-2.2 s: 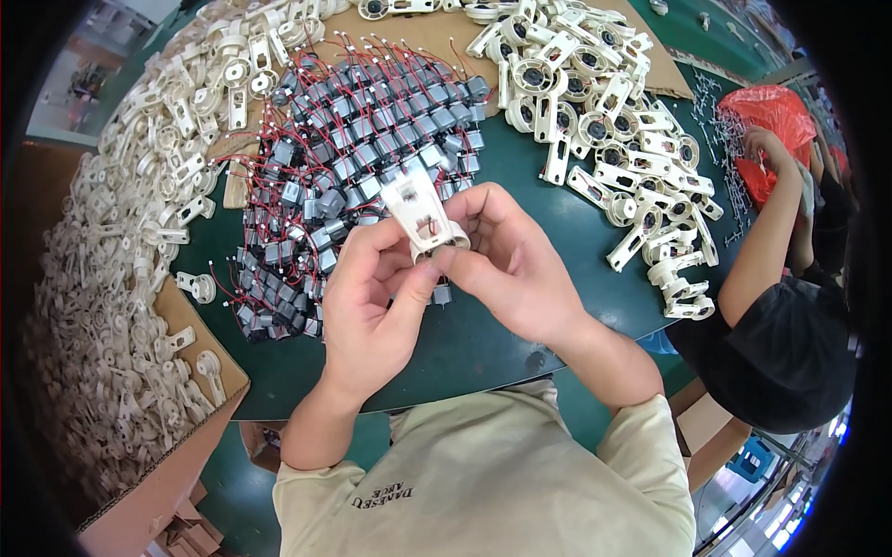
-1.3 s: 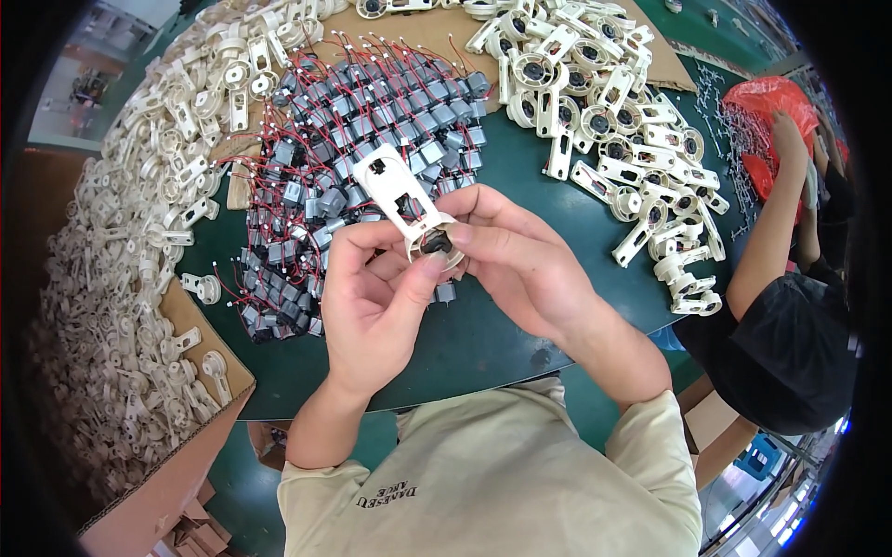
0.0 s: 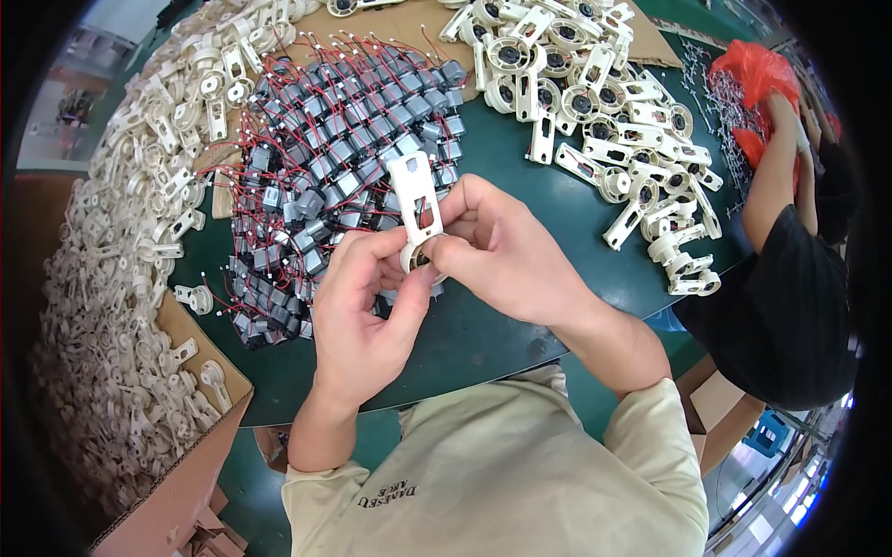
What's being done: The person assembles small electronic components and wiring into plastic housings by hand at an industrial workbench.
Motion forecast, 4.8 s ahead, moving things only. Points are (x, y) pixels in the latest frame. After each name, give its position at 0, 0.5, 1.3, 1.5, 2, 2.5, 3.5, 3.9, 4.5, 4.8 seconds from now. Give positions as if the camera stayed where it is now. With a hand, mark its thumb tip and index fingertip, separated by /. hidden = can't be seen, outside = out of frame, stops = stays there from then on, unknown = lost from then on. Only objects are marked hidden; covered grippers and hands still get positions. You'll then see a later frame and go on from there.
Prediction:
cream plastic housing: (194, 298) (194, 298) (204, 284) (205, 281) (218, 251) (203, 226) (345, 223) (373, 221) (369, 201) (342, 210)
small motor with red wires: hidden hidden hidden hidden (438, 210) (439, 224) (401, 272) (408, 246) (391, 239) (368, 243)
left hand: (424, 274)/(413, 239) (431, 269)/(403, 240) (192, 270)/(186, 274) (216, 266)/(204, 270) (227, 256)/(211, 272) (176, 278)/(209, 208) (356, 284)/(353, 215) (378, 283)/(374, 218) (386, 262)/(375, 195) (376, 254)/(362, 195)
right hand: (430, 242)/(434, 228) (428, 257)/(425, 225) (579, 97)/(589, 51) (493, 112)/(486, 71) (445, 218)/(443, 195) (445, 247)/(426, 209) (415, 282)/(387, 251) (416, 261)/(413, 233) (412, 260)/(415, 239) (420, 243)/(408, 220)

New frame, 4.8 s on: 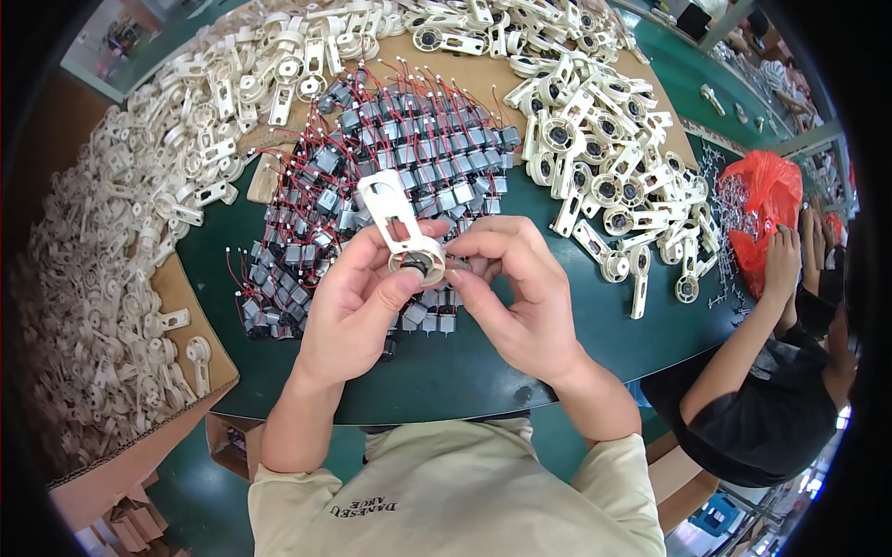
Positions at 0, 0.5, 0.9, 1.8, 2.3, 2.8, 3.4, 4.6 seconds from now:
cream plastic housing: (401, 230) (420, 236) (429, 244) (435, 238) (438, 248) hidden hidden hidden
small motor with red wires: (415, 265) (430, 276) (448, 273) (449, 275) (442, 287) hidden hidden hidden
cream plastic housing: (213, 194) (213, 194) (213, 194) (213, 194) (213, 194) (224, 188) (209, 210) (373, 226)
small motor with red wires: hidden hidden hidden hidden hidden hidden (455, 262) (442, 357)
left hand: (420, 276)/(418, 222) (430, 276)/(432, 236) (441, 288)/(433, 252) (440, 289)/(435, 258) (450, 308)/(424, 282) (207, 203)/(205, 190) (186, 201)/(214, 189) (383, 254)/(397, 219)
right hand: (459, 276)/(459, 254) (453, 282)/(452, 246) (462, 271)/(458, 241) (456, 284)/(450, 247) (454, 294)/(449, 260) (550, 207)/(562, 165) (461, 272)/(463, 247) (448, 376)/(432, 341)

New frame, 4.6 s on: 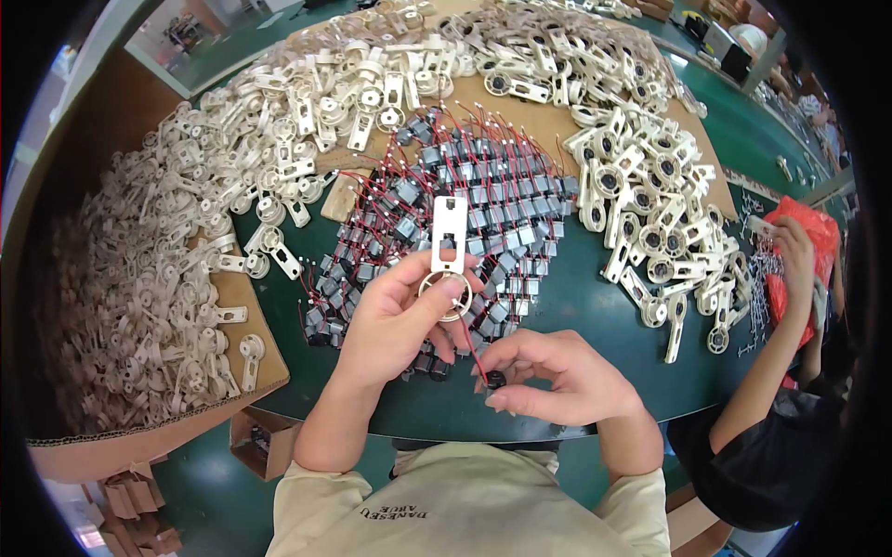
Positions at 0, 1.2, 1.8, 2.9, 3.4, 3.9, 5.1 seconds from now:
cream plastic housing: (446, 258) (486, 275) (490, 274) (522, 279) (515, 283) (503, 268) hidden
small motor with red wires: (495, 380) (505, 310) (488, 310) (517, 314) (516, 317) (509, 304) hidden
left hand: (454, 284)/(466, 254) (492, 326)/(491, 282) (491, 323)/(497, 283) (502, 332)/(504, 290) (504, 331)/(503, 294) (498, 323)/(498, 285) (280, 239)/(253, 235)
right hand: (498, 397)/(487, 365) (515, 326)/(516, 297) (516, 317)/(517, 290) (520, 308)/(517, 279) (520, 305)/(520, 286) (517, 311)/(516, 285) (560, 273)/(559, 258)

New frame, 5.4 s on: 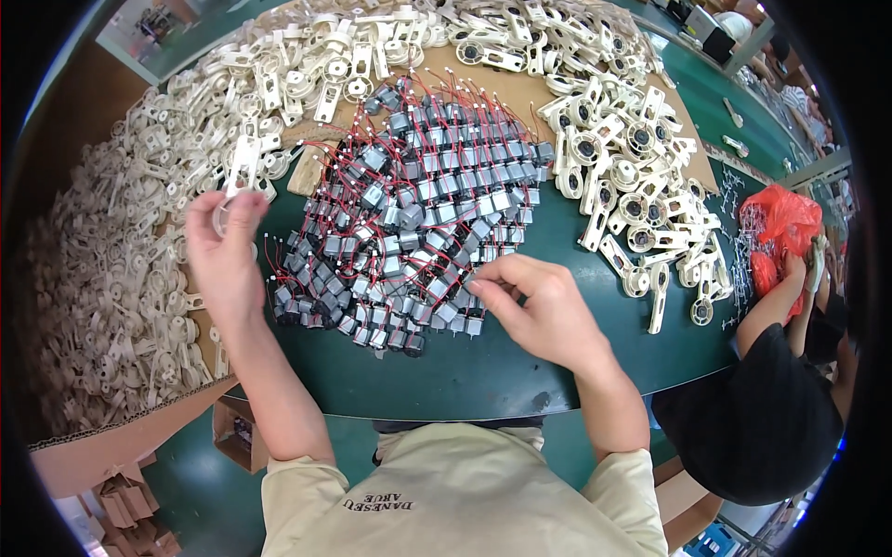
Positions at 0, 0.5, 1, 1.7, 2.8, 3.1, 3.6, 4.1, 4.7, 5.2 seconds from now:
cream plastic housing: (238, 181) (352, 202) (457, 233) (420, 227) (470, 229) (449, 247) (479, 236) (497, 250) (491, 247) (482, 236)
small motor with red wires: (477, 285) (453, 279) (524, 286) (494, 271) (480, 274) (465, 279) (484, 278) (492, 288) (496, 281) (492, 275)
left hand: (241, 193)/(229, 187) (324, 208)/(365, 177) (457, 282)/(456, 226) (437, 274)/(415, 226) (462, 282)/(464, 237) (466, 294)/(466, 241) (471, 300)/(477, 249) (483, 310)/(480, 268) (483, 304)/(476, 266) (477, 303)/(473, 254)
right hand: (480, 288)/(483, 281) (501, 271)/(497, 264) (488, 278)/(496, 267) (496, 292)/(494, 258) (495, 294)/(505, 266) (502, 284)/(504, 260) (500, 279)/(501, 265) (502, 276)/(496, 254) (521, 267)/(502, 247) (499, 277)/(491, 246)

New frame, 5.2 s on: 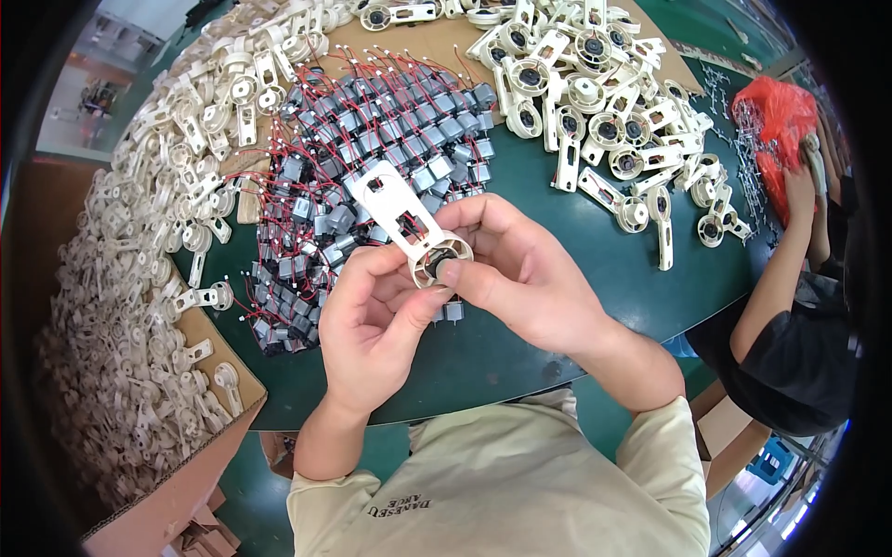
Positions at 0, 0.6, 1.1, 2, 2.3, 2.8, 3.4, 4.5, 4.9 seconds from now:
cream plastic housing: (411, 226) (417, 235) (421, 229) (543, 102) hidden hidden hidden hidden hidden
small motor with red wires: (442, 263) (426, 280) (428, 275) (544, 129) hidden hidden hidden hidden hidden
cream plastic housing: (206, 297) (206, 297) (206, 297) (206, 297) (204, 302) (199, 309) (209, 274) (370, 229) (347, 227)
small motor with red wires: hidden hidden hidden hidden hidden (403, 286) (407, 285) (461, 304) (440, 259)
left hand: (438, 298)/(415, 246) (443, 301)/(410, 260) (431, 292)/(410, 251) (277, 261)/(268, 218) (208, 280)/(204, 283) (255, 263)/(239, 276) (214, 259)/(213, 256) (402, 298)/(364, 215) (381, 284)/(347, 225)
right hand: (446, 267)/(432, 231) (433, 283)/(425, 249) (432, 274)/(424, 243) (560, 165)/(565, 123) (490, 210)/(489, 174) (419, 311)/(382, 298) (425, 294)/(409, 273) (450, 272)/(442, 265) (448, 278)/(423, 231)

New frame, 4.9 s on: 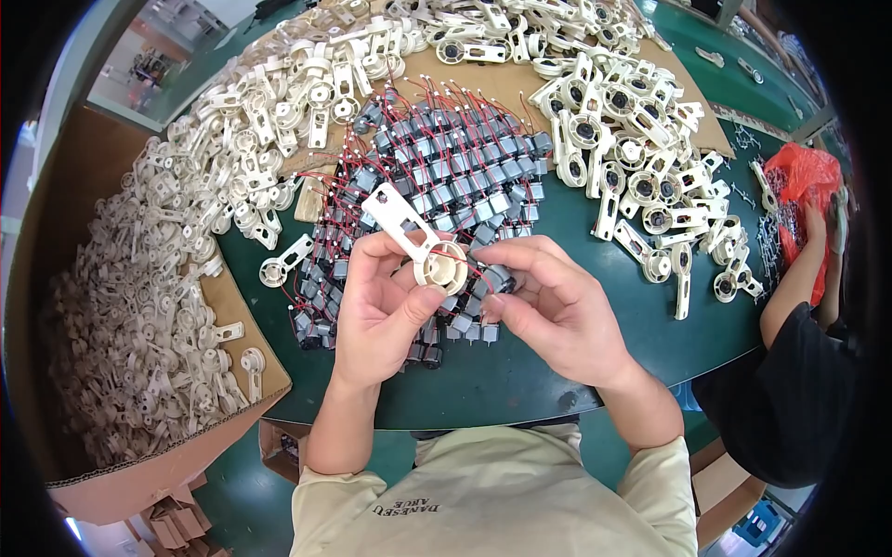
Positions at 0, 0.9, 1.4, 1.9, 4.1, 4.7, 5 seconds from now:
cream plastic housing: (417, 241) (458, 239) (447, 256) (455, 258) hidden hidden hidden
small motor with red wires: (493, 281) (475, 283) (456, 293) (463, 297) hidden hidden hidden
small motor with red wires: hidden hidden hidden hidden (469, 333) (490, 324) (512, 287)
left hand: (439, 295)/(417, 239) (469, 305)/(467, 250) (457, 297)/(464, 258) (458, 289)/(471, 261) outside/(111, 551) (206, 339)/(194, 308) (285, 268)/(276, 254)
right hand: (497, 299)/(483, 255) (489, 306)/(499, 272) (485, 305)/(486, 279) (484, 305)/(490, 285) (497, 323)/(492, 312) (502, 336)/(511, 317) (512, 303)/(507, 277)

